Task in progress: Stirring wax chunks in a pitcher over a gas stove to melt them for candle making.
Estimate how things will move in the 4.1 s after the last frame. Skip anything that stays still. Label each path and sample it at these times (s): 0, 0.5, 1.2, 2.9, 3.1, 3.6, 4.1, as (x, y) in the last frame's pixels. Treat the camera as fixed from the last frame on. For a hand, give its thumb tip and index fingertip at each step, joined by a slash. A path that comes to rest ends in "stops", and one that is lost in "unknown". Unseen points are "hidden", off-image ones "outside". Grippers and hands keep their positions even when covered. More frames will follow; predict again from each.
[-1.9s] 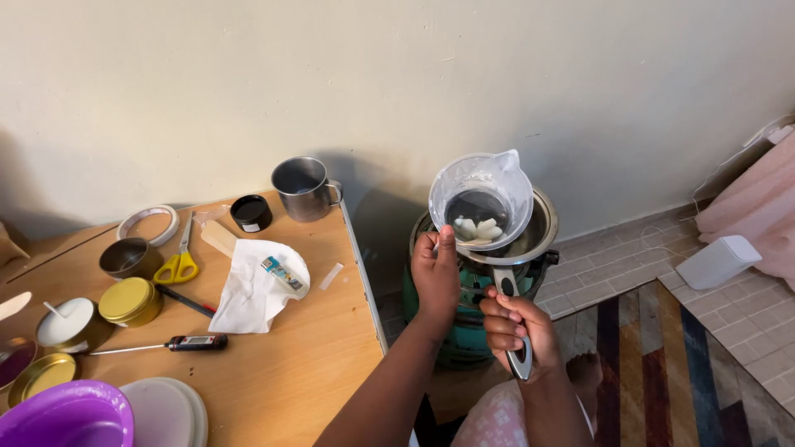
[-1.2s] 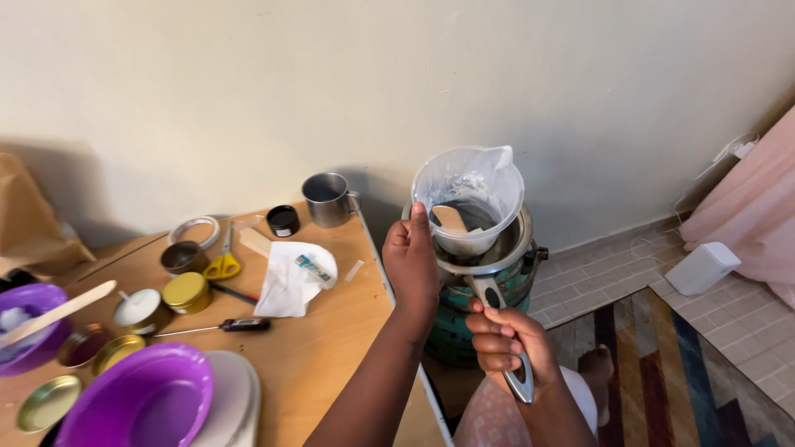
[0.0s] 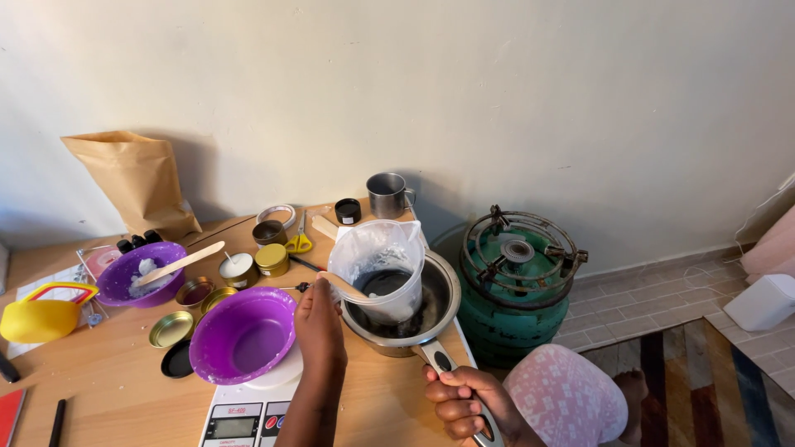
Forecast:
clear plastic pitcher: (379, 269) (383, 283) stops
flat wooden stirring stick: (345, 287) (362, 323) (367, 329) (371, 336) stops
clear lighter with blue top: (372, 247) (372, 247) (372, 247) (363, 258) (364, 254) (304, 157) hidden
left hand: (321, 279)/(327, 310) (320, 294)/(336, 317) (313, 316)/(333, 315) (359, 266)/(370, 250) (357, 268)/(359, 250) (335, 167)/(313, 165) (534, 388)/(541, 328)
right hand: (445, 377)/(436, 374) (450, 377)/(429, 375) (454, 373)/(431, 376) (484, 359)/(464, 360) (481, 364)/(460, 359) (491, 374)/(478, 373) (542, 337)/(527, 337)

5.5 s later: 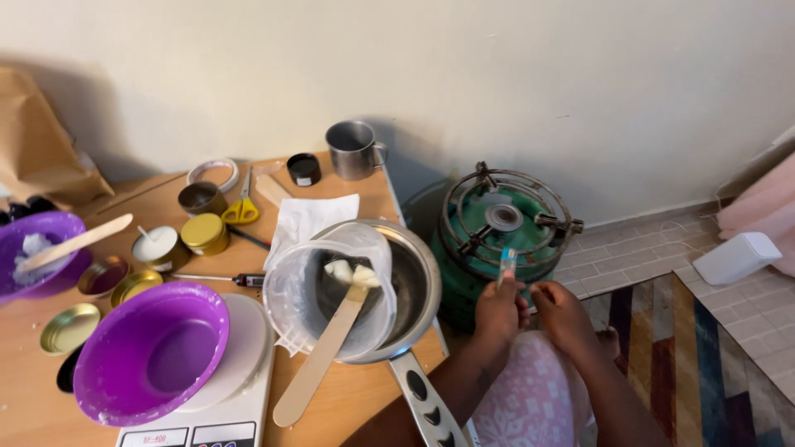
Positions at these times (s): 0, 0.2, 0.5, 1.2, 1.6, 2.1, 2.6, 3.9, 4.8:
clear lighter with blue top: (507, 267) (506, 257) (500, 256) (508, 267) (507, 266) (502, 264) (507, 269) (536, 265) hidden
left hand: (512, 278)/(522, 290) (508, 267)/(521, 277) (505, 268)/(517, 275) (513, 280)/(526, 285) (513, 280)/(526, 287) (507, 277)/(518, 284) (500, 271)/(511, 300) (523, 293)/(523, 307) (437, 397)/(431, 394)
right hand: (532, 287)/(531, 288) (521, 286)/(529, 277) (517, 294)/(522, 280) (515, 297)/(521, 279) (501, 298)/(508, 279) (505, 292)/(511, 275) (515, 267)/(499, 275) (559, 249)/(527, 276) (538, 282)/(516, 285)

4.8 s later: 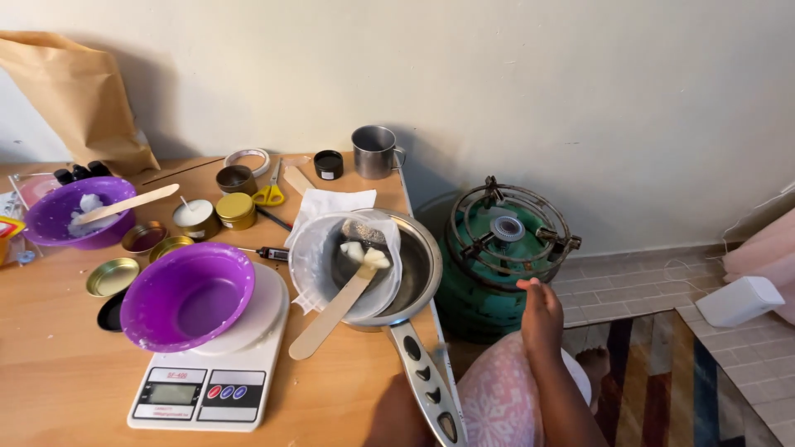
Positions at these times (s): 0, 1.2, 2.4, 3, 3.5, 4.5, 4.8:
steel saucepan with long handle: (383, 271) (384, 269) (526, 198) (537, 201) (532, 204) stops
clear plastic pitcher: (345, 263) (344, 264) (490, 182) (516, 181) (511, 177) stops
flat wooden stirring stick: (333, 312) (334, 311) (476, 217) (498, 207) (494, 206) stops
left hand: (435, 374)/(429, 374) (430, 328)/(436, 345) (556, 252)/(554, 273) (564, 241)/(564, 259) (563, 234)/(566, 258) (559, 230)/(546, 246) (557, 233)/(548, 254)
right hand: (536, 280)/(516, 284) (422, 392)/(413, 380) (525, 283)/(528, 289) (544, 269)/(552, 283) (548, 265)/(555, 273) (551, 260)/(558, 269) (560, 255)/(549, 261)

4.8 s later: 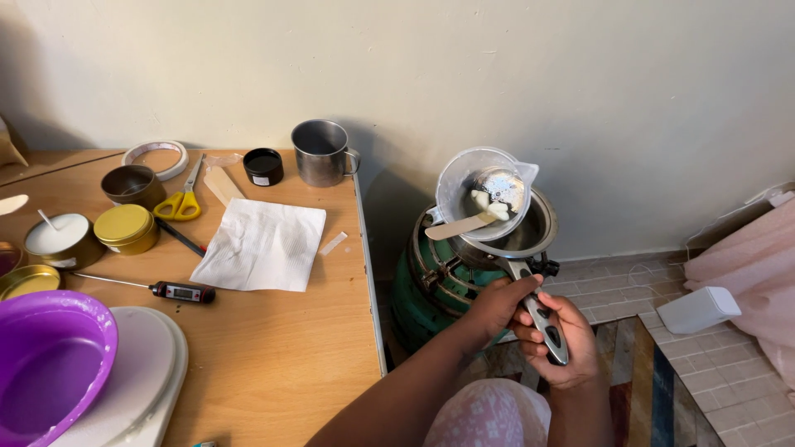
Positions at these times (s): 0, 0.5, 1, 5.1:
clear plastic pitcher: (483, 195) (485, 197) (487, 197) (504, 202)
left hand: (541, 277)/(529, 303) (523, 287)/(538, 350) outside (452, 230)/(452, 218)
right hand: (540, 297)/(528, 304) (572, 315)/(533, 310) (572, 355)/(539, 353) (399, 446)/outside

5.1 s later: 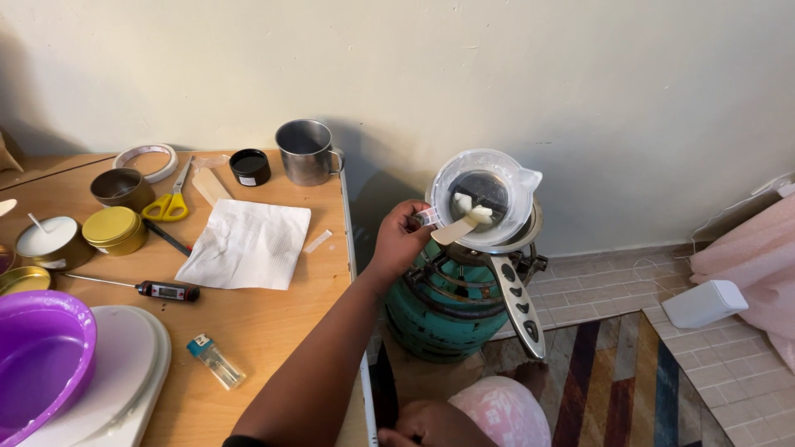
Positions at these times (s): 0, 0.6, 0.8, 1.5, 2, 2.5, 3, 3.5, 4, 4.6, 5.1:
flat wooden stirring stick: (455, 230) (455, 230) (459, 225) (462, 229) (494, 231) (476, 229) (486, 230) (498, 225) (504, 229) (478, 235) (491, 234)
right hand: (376, 437)/outside (454, 310)/(444, 336) (444, 222)/(461, 197) (420, 231)/(446, 205) (522, 239)/(506, 220) (498, 226)/(485, 214) (497, 231)/(486, 220) (498, 233)/(499, 228) (505, 234)/(506, 226) (497, 237)/(489, 220) (489, 230)/(486, 222)

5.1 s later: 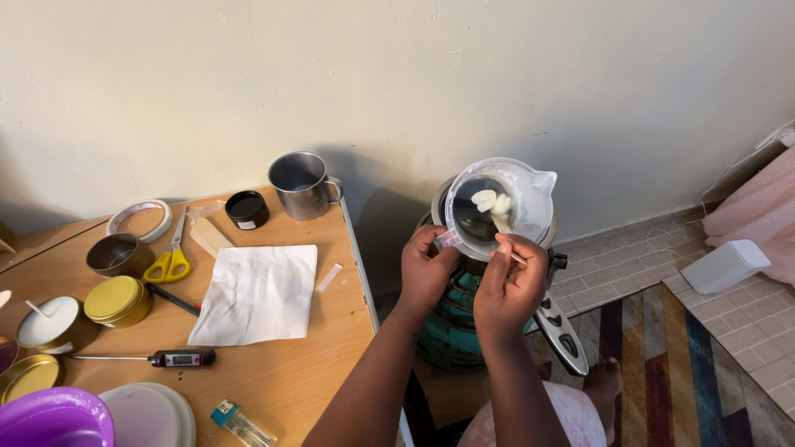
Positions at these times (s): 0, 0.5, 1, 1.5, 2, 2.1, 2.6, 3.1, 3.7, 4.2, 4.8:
flat wooden stirring stick: (507, 242) (513, 225) (501, 224) (506, 236) (500, 239) (501, 241) (511, 240) stops
right hand: (510, 245)/(505, 237) (520, 256)/(531, 228) (521, 252)/(520, 227) (528, 257)/(547, 234) (524, 255)/(530, 233) (527, 255)/(530, 234) (531, 253)/(526, 237) (529, 253)/(521, 243) (537, 257)/(536, 245) stops

